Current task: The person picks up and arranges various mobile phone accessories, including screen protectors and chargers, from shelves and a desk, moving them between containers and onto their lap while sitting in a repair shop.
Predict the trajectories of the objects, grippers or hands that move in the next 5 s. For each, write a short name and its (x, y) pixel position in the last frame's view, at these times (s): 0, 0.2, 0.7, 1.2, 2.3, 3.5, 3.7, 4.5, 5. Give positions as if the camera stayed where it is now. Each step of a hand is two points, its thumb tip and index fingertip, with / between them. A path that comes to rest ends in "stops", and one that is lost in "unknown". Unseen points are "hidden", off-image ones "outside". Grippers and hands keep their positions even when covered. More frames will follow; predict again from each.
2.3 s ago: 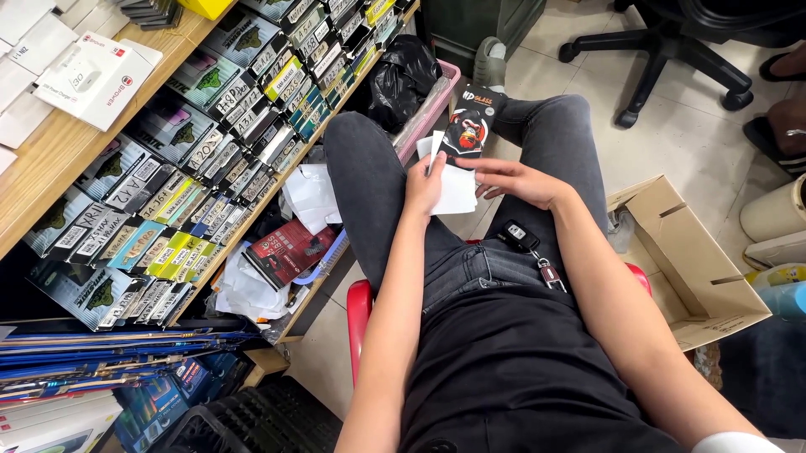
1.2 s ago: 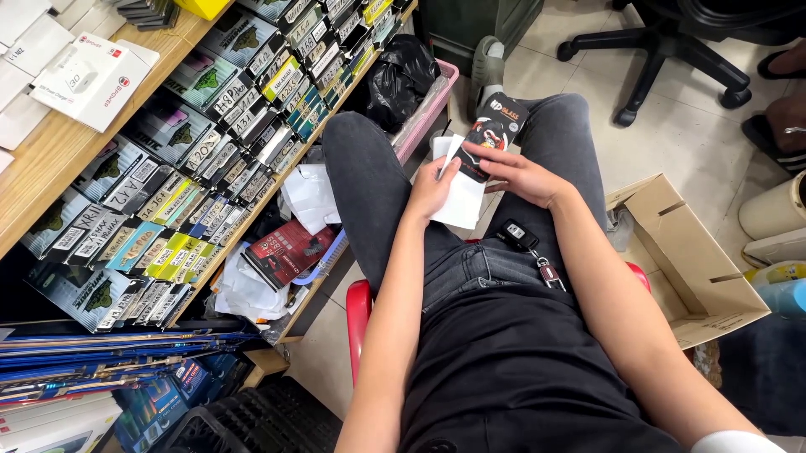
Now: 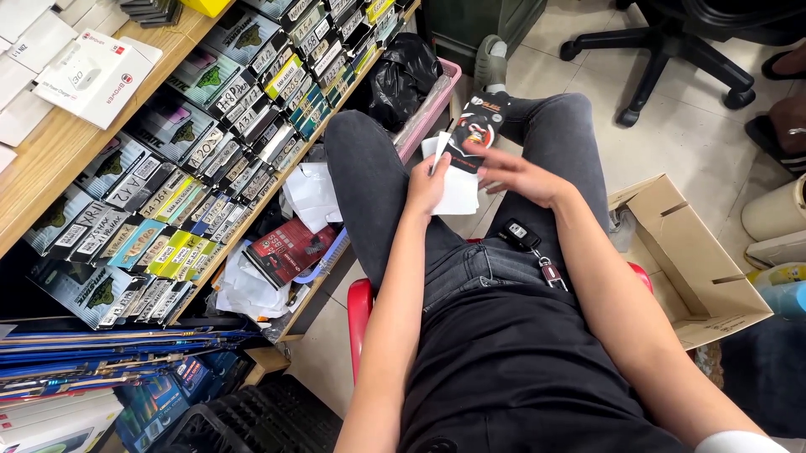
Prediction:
black and red HD Glass screen protector: (475, 133) (475, 127) (492, 144) (496, 148) (492, 139) (497, 135) (497, 139) (482, 131) (497, 136)
left hand: (453, 153)/(459, 159) (451, 153)/(458, 158) (468, 161)/(472, 165) (472, 161)/(475, 165) (464, 158)/(469, 165) (464, 160)/(471, 166) (469, 162)/(474, 169) (455, 153)/(462, 160) (474, 161)/(473, 165)
right hand: (478, 172)/(469, 142) (476, 177)/(460, 163) (497, 141)/(502, 111) (500, 137)/(504, 109) (486, 150)/(485, 120) (480, 163)/(463, 155) (491, 145)/(475, 138) (482, 162)/(470, 163) (506, 131)/(502, 126)

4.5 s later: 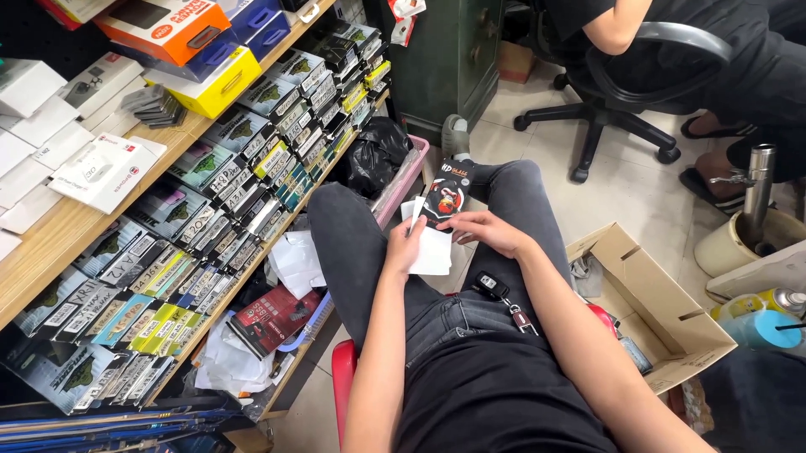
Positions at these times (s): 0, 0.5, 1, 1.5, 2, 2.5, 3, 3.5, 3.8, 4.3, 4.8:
black and red HD Glass screen protector: (447, 195) (461, 198) (460, 201) (479, 183) (463, 193) (456, 203) hidden hidden hidden hidden hidden
white paper sleeve: (431, 248) (440, 250) (442, 258) (441, 257) (437, 257) (437, 257) (438, 258) (538, 186) (643, 207) (592, 314) (592, 316)
left hand: (426, 215)/(433, 221) (443, 221)/(443, 225) (435, 213)/(441, 221) (441, 223)/(441, 228) (436, 221)/(436, 226) (439, 221)/(439, 225) (437, 217)/(434, 223) (431, 217)/(438, 223) (433, 214)/(442, 224) (440, 215)/(447, 219) (423, 228)/(427, 215)
right hand: (450, 221)/(439, 223) (468, 194)/(465, 190) (462, 196)/(459, 197) (488, 181)/(489, 181) (465, 195)/(465, 195) (461, 211)/(467, 178) (453, 227)/(449, 213) (562, 164)/(561, 158) (683, 211)/(680, 208) (618, 342)/(621, 344) (628, 282)/(628, 286)

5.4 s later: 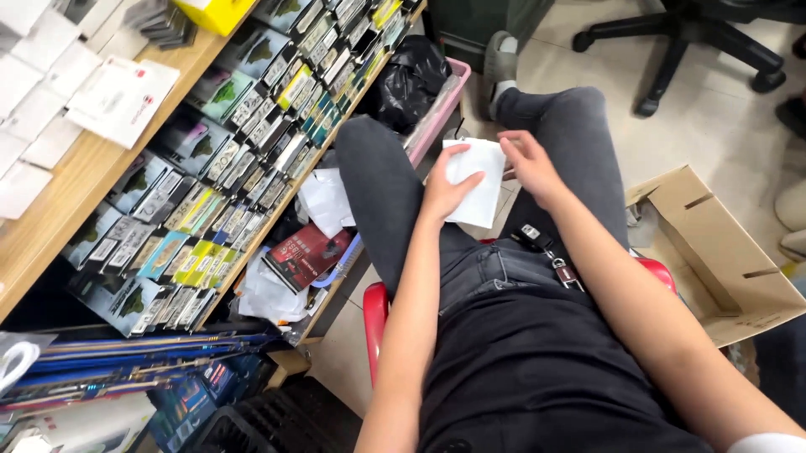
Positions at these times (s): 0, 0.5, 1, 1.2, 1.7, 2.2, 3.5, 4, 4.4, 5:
black and gold screen protector: hidden hidden hidden (511, 144) (511, 129) (553, 115) (508, 147) (506, 144) (499, 140) (500, 144)
left hand: (484, 174)/(469, 145) (488, 164)/(474, 158) (491, 170)/(482, 169) (497, 175)/(487, 173) (492, 165)/(487, 166) (475, 159)/(472, 160) (479, 163)/(479, 165) (474, 162)/(474, 165) stops
right hand: (503, 145)/(501, 141) (510, 139)/(505, 138) (501, 149)/(500, 152) (523, 129)/(524, 136) (522, 124)/(529, 142) (581, 112)/(568, 130) (518, 131)/(527, 100) (500, 148)/(499, 123) (488, 163)/(481, 134) (508, 139)/(519, 105)

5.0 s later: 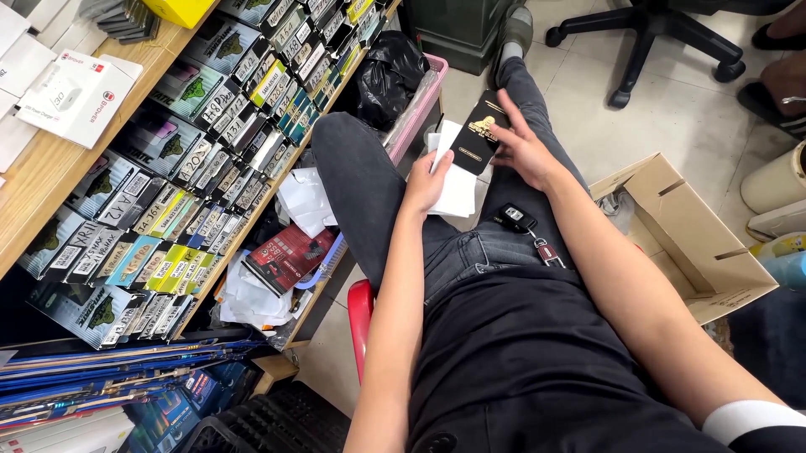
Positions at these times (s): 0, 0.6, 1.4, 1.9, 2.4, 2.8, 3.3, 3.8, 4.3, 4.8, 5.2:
black and gold screen protector: (480, 133) (464, 119) (459, 111) (475, 126) (487, 134) (483, 126) (480, 135) stops
left hand: (453, 150)/(451, 153) (440, 146)/(442, 149) (434, 142)/(438, 150) (448, 147)/(447, 152) stops
right hand: (488, 128)/(497, 94) (475, 148)/(465, 137) (472, 163)/(457, 155) (473, 144)/(471, 107) (489, 121)/(502, 82) (464, 165)/(450, 142) (467, 160)/(459, 129) (478, 143)/(478, 108) (487, 131)/(497, 93) (485, 135)/(493, 95) (475, 146)/(472, 117)

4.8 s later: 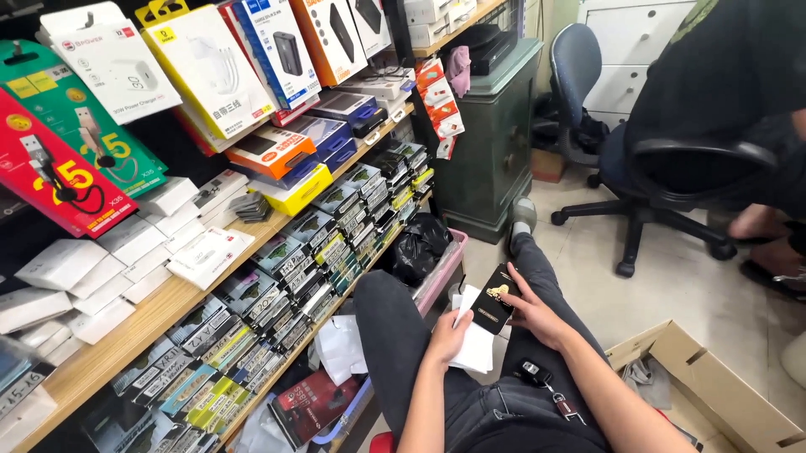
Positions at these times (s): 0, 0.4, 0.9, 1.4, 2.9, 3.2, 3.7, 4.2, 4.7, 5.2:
black and gold screen protector: (497, 297) (493, 294) (480, 278) (490, 289) (492, 291) (495, 289) (520, 274) (503, 279) (492, 293) hidden
left hand: (472, 310)/(475, 315) (470, 308)/(472, 313) (458, 302)/(461, 308) (467, 306)/(465, 309) (471, 307)/(472, 311) (475, 303)/(478, 312) stops
right hand: (496, 296)/(500, 265) (488, 305)/(484, 281) (482, 323)/(470, 313) (499, 290)/(507, 264) (501, 290)/(505, 277) (496, 293)/(495, 283) (520, 280)/(522, 278) (505, 285)/(507, 282) (495, 303)/(507, 267) (486, 315)/(484, 307)

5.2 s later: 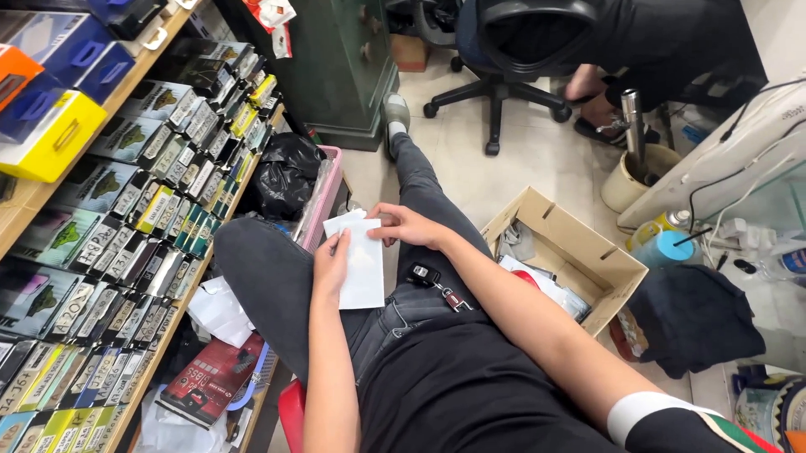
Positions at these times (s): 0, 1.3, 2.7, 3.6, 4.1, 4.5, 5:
stack of white paper sleeves: (349, 249) (366, 259) (363, 256) stops
white paper sleeve: (361, 263) (571, 266) (540, 283) stops
white paper sleeve: hidden hidden (366, 255) (368, 249) (372, 235) (374, 239) (371, 247)
left hand: (353, 230)/(360, 232) (372, 244)/(378, 233) (358, 242)/(363, 229) (356, 235)/(350, 227) (359, 231)/(360, 234) (368, 236)/(364, 237) (369, 238)/(365, 240)
right hand: (366, 235)/(365, 227) (591, 272)/(594, 270) (368, 224)/(365, 212) (375, 216)/(375, 210) (384, 204)/(384, 198) (383, 199)/(382, 206) (380, 203)/(377, 206)

